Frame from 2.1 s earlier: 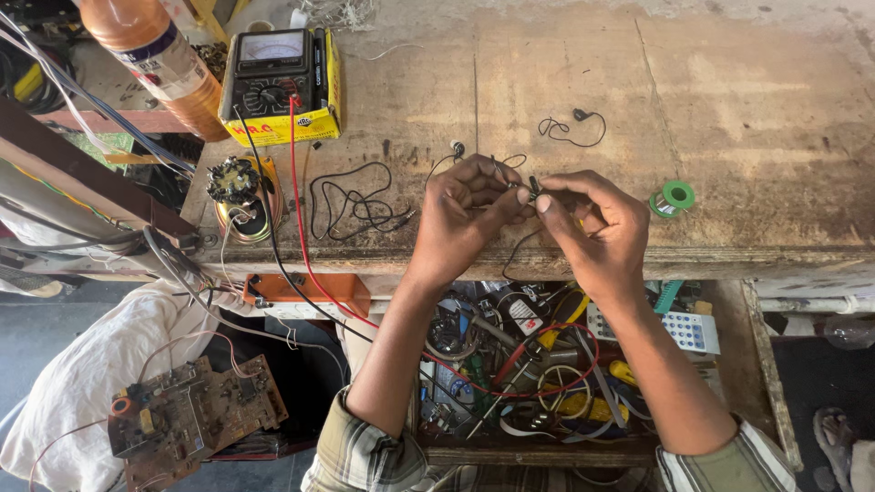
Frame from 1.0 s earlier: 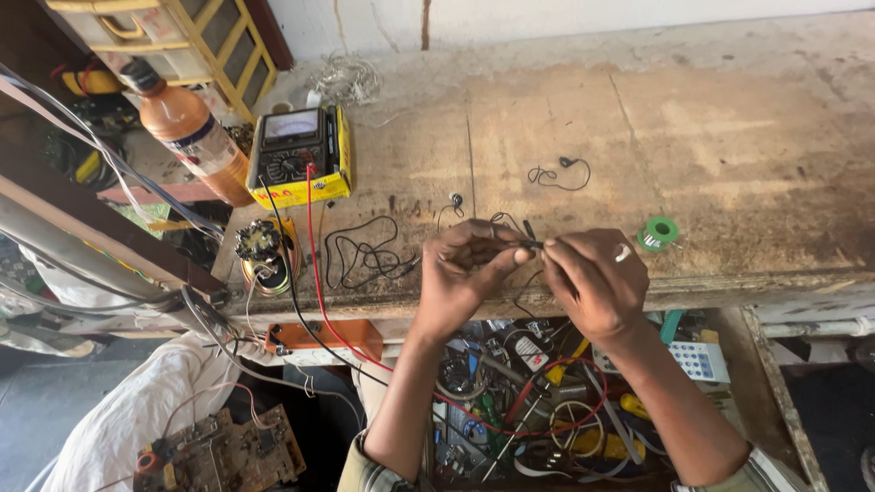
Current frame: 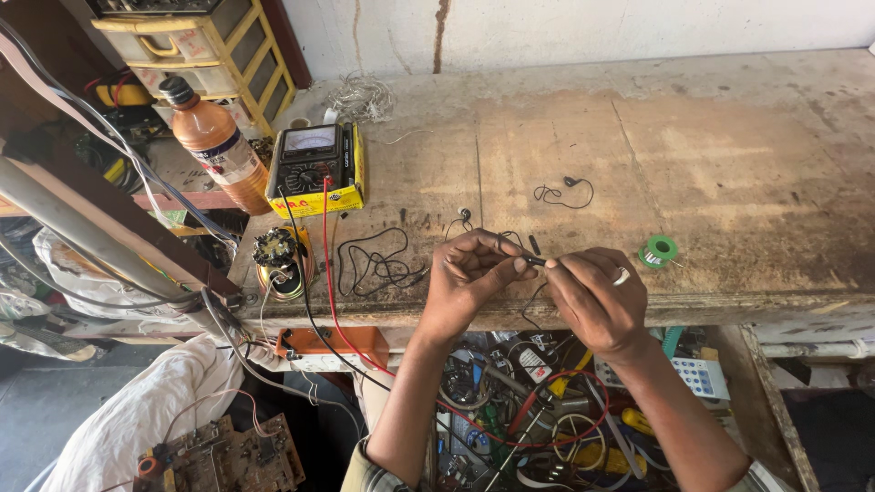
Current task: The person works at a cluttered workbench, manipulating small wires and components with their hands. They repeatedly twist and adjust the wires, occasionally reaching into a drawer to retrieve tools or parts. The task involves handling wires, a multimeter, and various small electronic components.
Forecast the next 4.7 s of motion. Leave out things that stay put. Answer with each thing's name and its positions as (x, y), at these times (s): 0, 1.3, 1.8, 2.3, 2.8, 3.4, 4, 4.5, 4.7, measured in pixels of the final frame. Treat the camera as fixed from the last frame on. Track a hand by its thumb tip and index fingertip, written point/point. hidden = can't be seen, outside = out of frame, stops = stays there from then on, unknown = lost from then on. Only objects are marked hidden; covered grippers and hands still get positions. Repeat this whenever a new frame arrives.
black wired earphones with inline control: (526, 258) (523, 256) (519, 253) (520, 251) (517, 256) (519, 251) (471, 229) (431, 222) (430, 222)
left hand: (518, 264)/(516, 254) (521, 263)/(520, 258) (518, 261)/(519, 250) (517, 257)/(518, 250) (513, 250)/(515, 243) (514, 249)/(516, 243) (462, 227)/(462, 225) (423, 226)/(418, 221) (423, 228)/(417, 221)
right hand: (551, 273)/(550, 265) (538, 269)/(533, 264) (529, 270)/(529, 260) (537, 268)/(532, 254) (531, 272)/(528, 263) (535, 269)/(529, 261) (619, 239)/(617, 229) (589, 218)/(584, 205) (574, 212)/(572, 206)

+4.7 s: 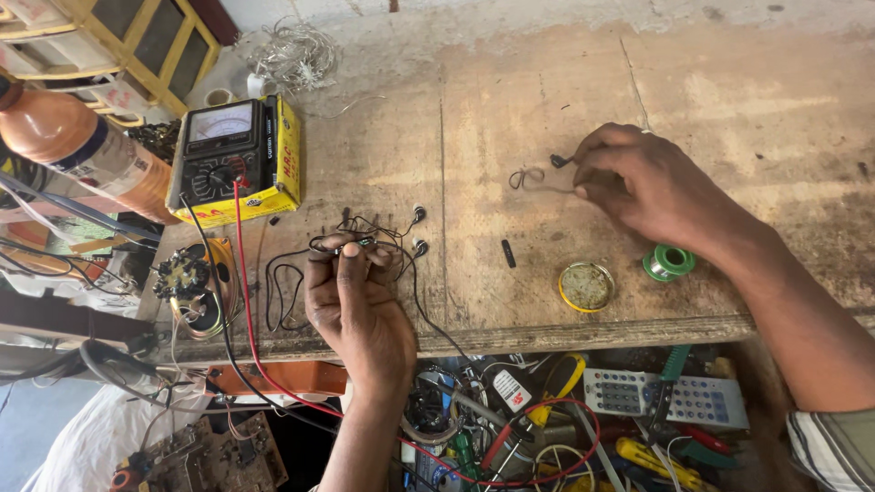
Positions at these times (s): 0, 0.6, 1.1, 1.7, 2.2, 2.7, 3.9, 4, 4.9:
black wired earphones with inline control: (361, 243) (365, 240) (357, 248) (382, 258) (340, 300) (319, 333) (489, 286) (491, 289) (488, 303)
single black earbud with short wire: (547, 175) (625, 138) (625, 154) stops
left hand: (350, 254)/(340, 244) (351, 249)/(343, 240) (343, 254)/(338, 243) (378, 264)/(372, 252) (329, 308)/(327, 297) (309, 338)/(313, 326) (493, 324)/(497, 312) (500, 324)/(501, 312) (494, 317)/(496, 295)
right hand: (579, 196)/(579, 185) (638, 159)/(636, 149) (608, 279)/(595, 259) (611, 275)/(598, 254) (579, 260)/(557, 242) (506, 274)/(499, 257) (536, 321)/(534, 294) (533, 318)/(529, 292) (543, 328)/(535, 316)

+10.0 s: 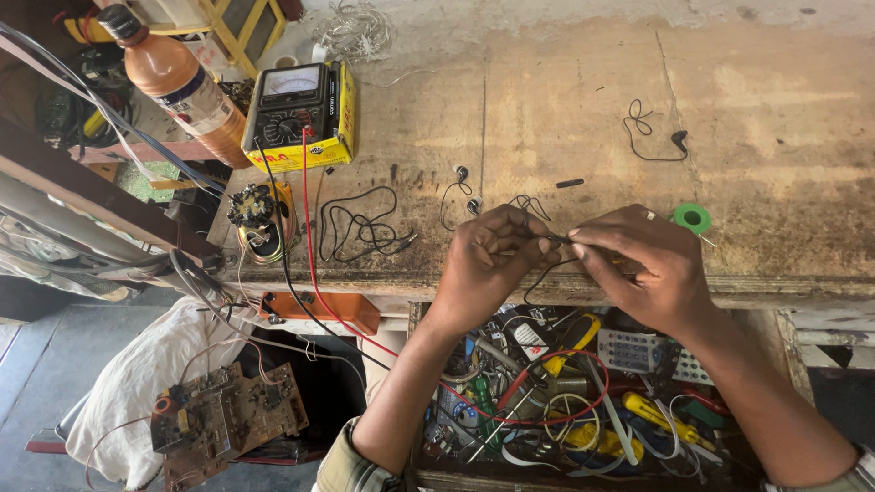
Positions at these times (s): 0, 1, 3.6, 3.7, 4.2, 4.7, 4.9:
black wired earphones with inline control: (541, 236) (527, 235) (536, 283) stops
small black earphone control casing: (561, 239) (583, 229) hidden hidden (523, 348) (427, 346) (418, 349)
red multimeter probe lead: (448, 390) (448, 390) (448, 390) (448, 390) (448, 390) (448, 390) (435, 375)
left hand: (540, 243)/(542, 232) (532, 240)/(534, 230) (467, 251)/(442, 273) (475, 263)/(458, 276) (507, 356)/(508, 349) (416, 353)/(417, 350) (410, 355)/(410, 355)
right hand: (582, 250)/(577, 234) (601, 227)/(599, 216) unknown

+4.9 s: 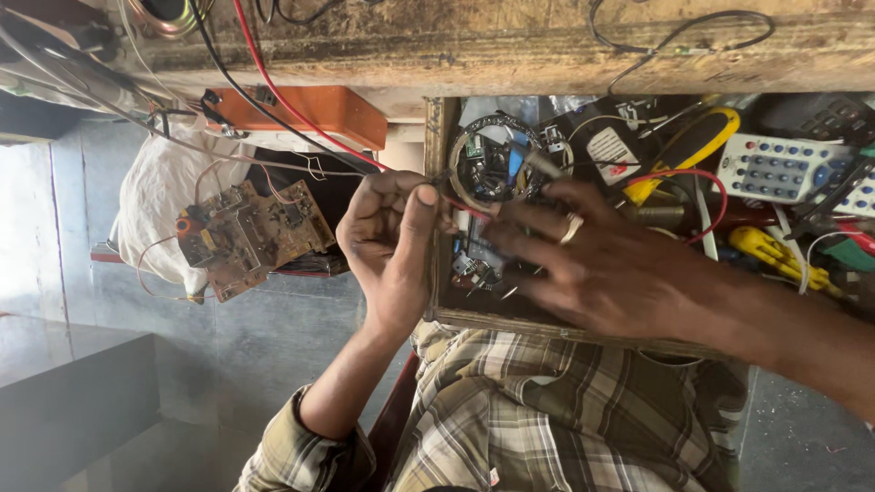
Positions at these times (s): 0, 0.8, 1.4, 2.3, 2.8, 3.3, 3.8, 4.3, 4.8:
small black earphone control casing: (439, 180) (452, 179) (464, 182) (467, 180) (470, 180) (466, 177) (464, 177) (459, 173) (456, 168)
red multimeter probe lead: (468, 208) (468, 160) (478, 141) (468, 140) (448, 146) stops
left hand: (426, 190)/(428, 189) (435, 190)/(431, 185) (445, 193)/(442, 188) (449, 193)/(447, 185) (451, 192)/(450, 182) (449, 189)/(448, 179) (451, 188)/(449, 175) (446, 183)/(444, 173) (441, 179)/(442, 170)
right hand: (560, 294)/(533, 287) (523, 281)/(481, 246) (557, 230)/(497, 184) (569, 239)/(537, 237) (552, 275)/(539, 278) (543, 252)/(539, 229) (556, 241)/(552, 233) (519, 247)/(503, 237) (501, 238)/(489, 228)

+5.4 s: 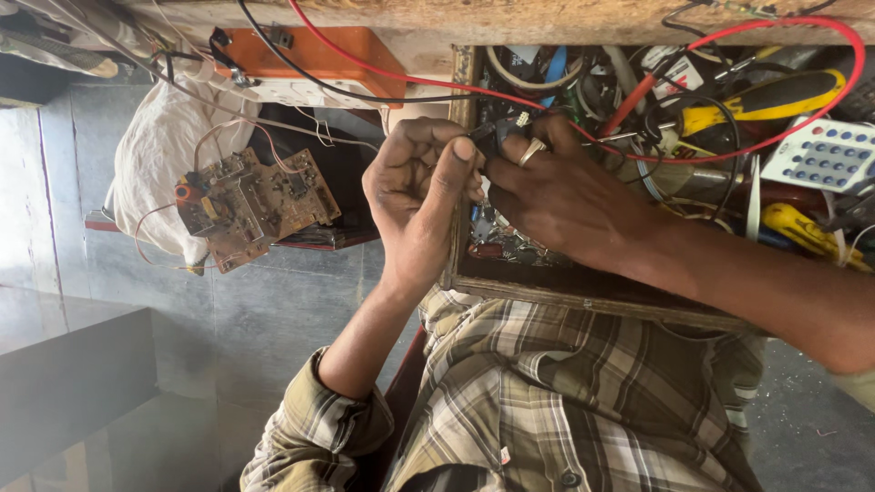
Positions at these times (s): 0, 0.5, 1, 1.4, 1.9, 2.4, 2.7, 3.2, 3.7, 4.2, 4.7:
small black earphone control casing: (479, 135) (490, 156) (498, 149) (532, 159) (530, 160) (539, 165) (540, 185) (544, 179) (543, 172) (543, 165) (560, 145)
left hand: (462, 146)/(462, 137) (469, 161)/(469, 165) (488, 161)/(485, 140) (525, 169)/(526, 150) (520, 170)/(518, 154) (521, 167)/(527, 151) (528, 188)/(530, 168) (530, 182)/(535, 166) (523, 182)/(528, 164) (529, 173)/(536, 163) (541, 154)/(550, 146)
right hand: (518, 217)/(517, 210) (589, 128)/(608, 138) (567, 151)/(572, 131) (544, 175)/(544, 149) (545, 182)/(545, 154) (557, 185)/(550, 163) (555, 202)/(547, 186) (562, 188)/(548, 174) (580, 185)/(563, 159) (567, 196)/(564, 153) (574, 166)/(568, 131)

